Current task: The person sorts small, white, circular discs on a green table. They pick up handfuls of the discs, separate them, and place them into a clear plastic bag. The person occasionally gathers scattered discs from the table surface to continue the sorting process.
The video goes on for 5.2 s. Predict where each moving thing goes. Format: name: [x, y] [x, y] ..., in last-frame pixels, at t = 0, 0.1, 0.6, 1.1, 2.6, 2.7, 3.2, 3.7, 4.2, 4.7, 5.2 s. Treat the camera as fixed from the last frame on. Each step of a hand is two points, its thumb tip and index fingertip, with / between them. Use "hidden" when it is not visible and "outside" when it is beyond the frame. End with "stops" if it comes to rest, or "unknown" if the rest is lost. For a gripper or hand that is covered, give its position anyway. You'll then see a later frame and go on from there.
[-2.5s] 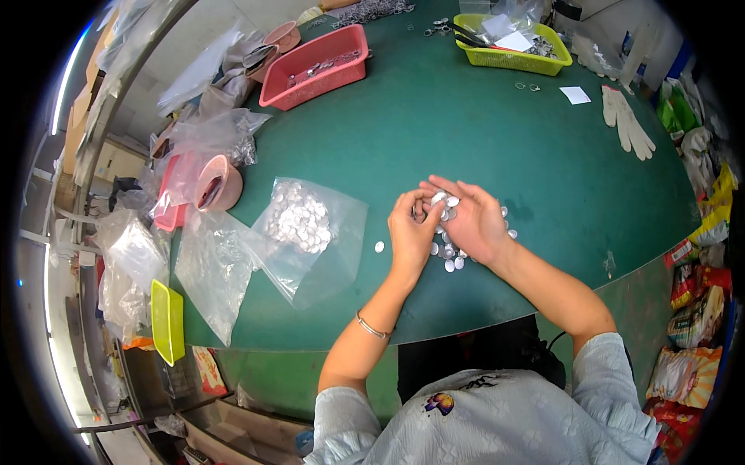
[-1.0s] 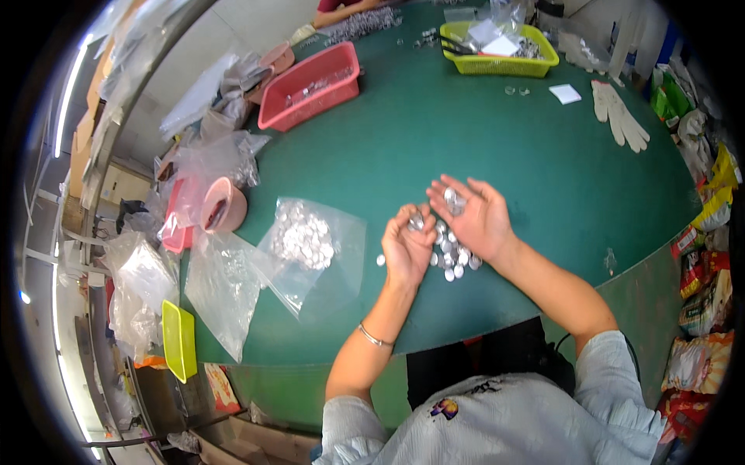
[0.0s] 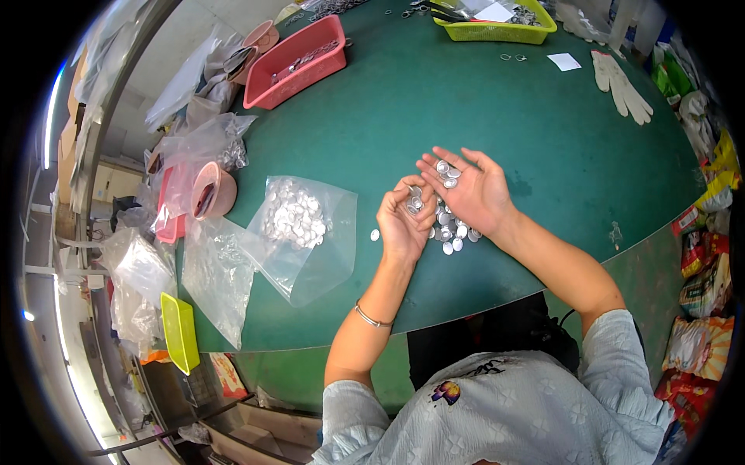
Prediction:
handful of silvery white discs: [414, 200] [423, 206] [421, 204] [416, 200] hidden hidden [409, 180] [406, 187] [403, 196] [419, 194] [411, 198]
small bunch of white discs: [448, 174] [447, 173] [442, 175] [442, 175] [449, 164] [445, 167] [447, 156] [438, 172] [439, 168] [432, 168] hidden
single white disc: hidden hidden hidden hidden [349, 64] [312, 32] hidden hidden hidden hidden hidden
left hand: [408, 178]/[423, 186] [423, 182]/[432, 188] [440, 188]/[439, 189] [439, 186]/[435, 185] [336, 73]/[344, 83] [310, 57]/[326, 61] [430, 163]/[431, 159] [434, 179]/[426, 164] [397, 180]/[401, 183] [436, 180]/[436, 181] [397, 167]/[418, 171]
right hand: [464, 149]/[435, 151] [464, 148]/[435, 151] [457, 153]/[428, 156] [457, 152]/[427, 155] [457, 145]/[436, 146] [456, 146]/[435, 148] [461, 139]/[437, 139] [455, 149]/[424, 153] [458, 146]/[427, 149] [454, 153]/[422, 155] [433, 167]/[413, 157]

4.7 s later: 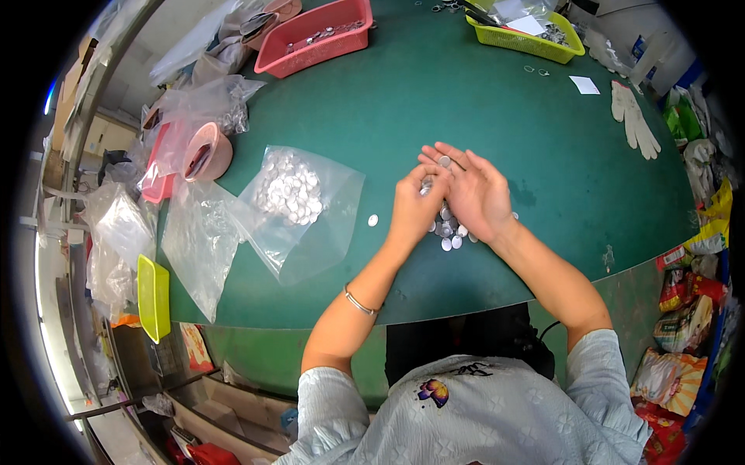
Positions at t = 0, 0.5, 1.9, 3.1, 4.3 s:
handful of silvery white discs: [426, 186] [417, 188] hidden [398, 180] [429, 147]
pile of loose white discs: [451, 229] [451, 229] [437, 221] [453, 226] [453, 226]
left hand: [446, 175]/[444, 176] [409, 155]/[429, 162] [419, 223]/[415, 198] [386, 156]/[402, 150] [413, 132]/[429, 136]
right hand: [470, 151]/[436, 147] [449, 161]/[428, 147] [434, 197]/[440, 189] [453, 207]/[455, 196] [458, 188]/[464, 181]

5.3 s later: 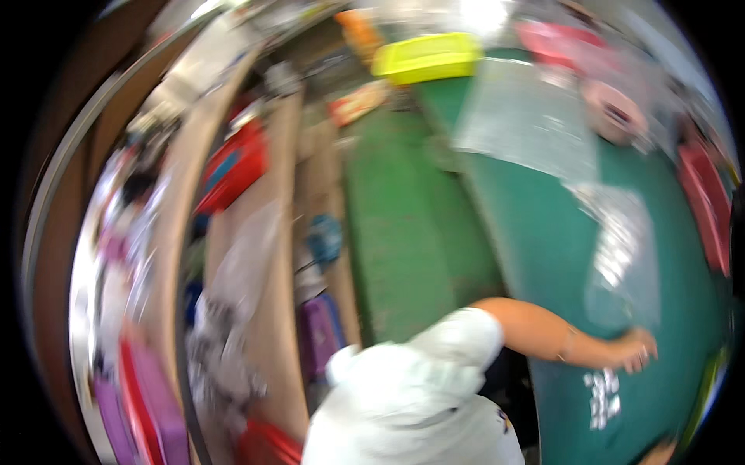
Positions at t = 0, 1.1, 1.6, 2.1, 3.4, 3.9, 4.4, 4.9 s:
handful of silvery white discs: hidden [629, 345] [629, 344] [628, 345] [618, 378] [613, 387] stops
left hand: [654, 348]/[652, 358] [647, 332]/[645, 342] [646, 333]/[643, 343] [646, 331]/[644, 343] [637, 369]/[635, 387] [639, 373]/[630, 400] [642, 363]/[629, 397] [638, 367]/[627, 399]

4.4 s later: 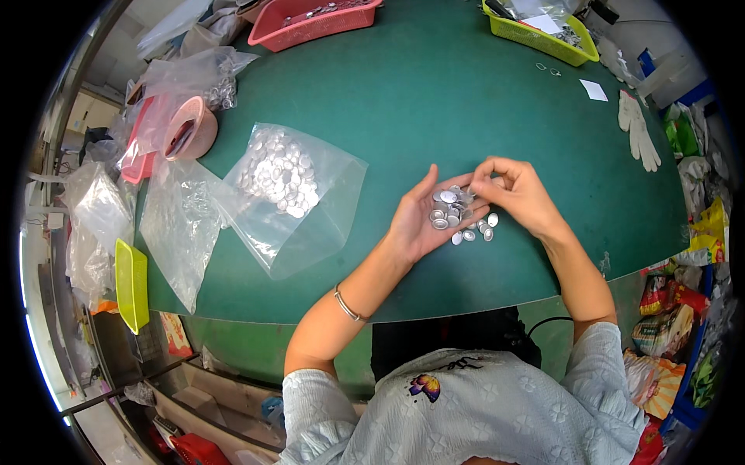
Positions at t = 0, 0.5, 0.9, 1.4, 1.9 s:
left hand: [430, 162]/[477, 178] [435, 168]/[477, 182] [437, 168]/[478, 179] [433, 166]/[470, 168] [426, 163]/[461, 157]
right hand: [477, 182]/[478, 185] [464, 195]/[460, 190] [476, 177]/[473, 177] [475, 186]/[479, 180] [484, 162]/[478, 167]

